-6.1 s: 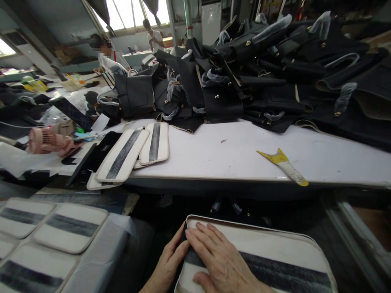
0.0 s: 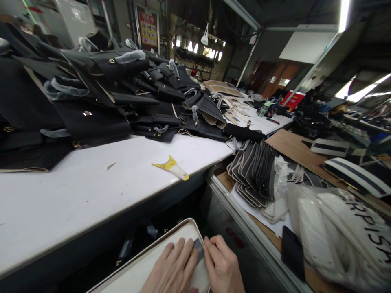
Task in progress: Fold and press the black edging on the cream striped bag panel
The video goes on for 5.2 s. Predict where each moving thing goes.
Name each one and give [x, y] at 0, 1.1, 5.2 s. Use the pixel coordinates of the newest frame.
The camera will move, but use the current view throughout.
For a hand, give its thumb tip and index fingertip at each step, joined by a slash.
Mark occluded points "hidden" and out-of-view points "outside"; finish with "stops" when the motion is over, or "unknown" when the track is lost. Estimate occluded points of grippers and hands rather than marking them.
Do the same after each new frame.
right hand: [208, 248]/[201, 245] [201, 248]/[206, 240] [141, 213]/[146, 226]

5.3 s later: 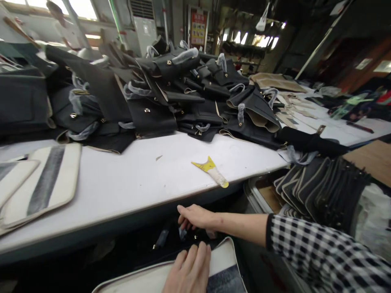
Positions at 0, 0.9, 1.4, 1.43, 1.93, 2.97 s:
cream panel with dark stripe: [180, 278] outside outside outside outside outside
black bag body with cream lining: [168, 252] [158, 267] [130, 277] [130, 279] [108, 291] outside
left hand: [198, 266]/[212, 251] [133, 292]/[144, 291] outside/[125, 292] outside/[125, 292] outside [116, 261]/[126, 262]
right hand: [178, 205]/[178, 225] [163, 252]/[168, 257] [142, 269]/[150, 276] [141, 270]/[149, 277] [117, 281]/[131, 286] outside

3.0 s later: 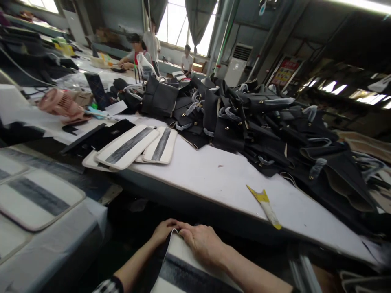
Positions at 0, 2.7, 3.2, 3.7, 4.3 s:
cream panel with dark stripe: [189, 274] hidden hidden [215, 283] outside
black bag body with cream lining: [156, 260] hidden hidden [219, 249] [222, 255]

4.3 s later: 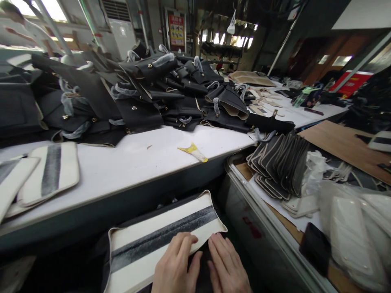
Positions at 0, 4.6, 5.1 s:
cream panel with dark stripe: [162, 242] [203, 227] [205, 202]
black bag body with cream lining: [156, 213] [189, 196] [188, 196]
left hand: [194, 251]/[197, 245] [247, 222]/[228, 232] unknown

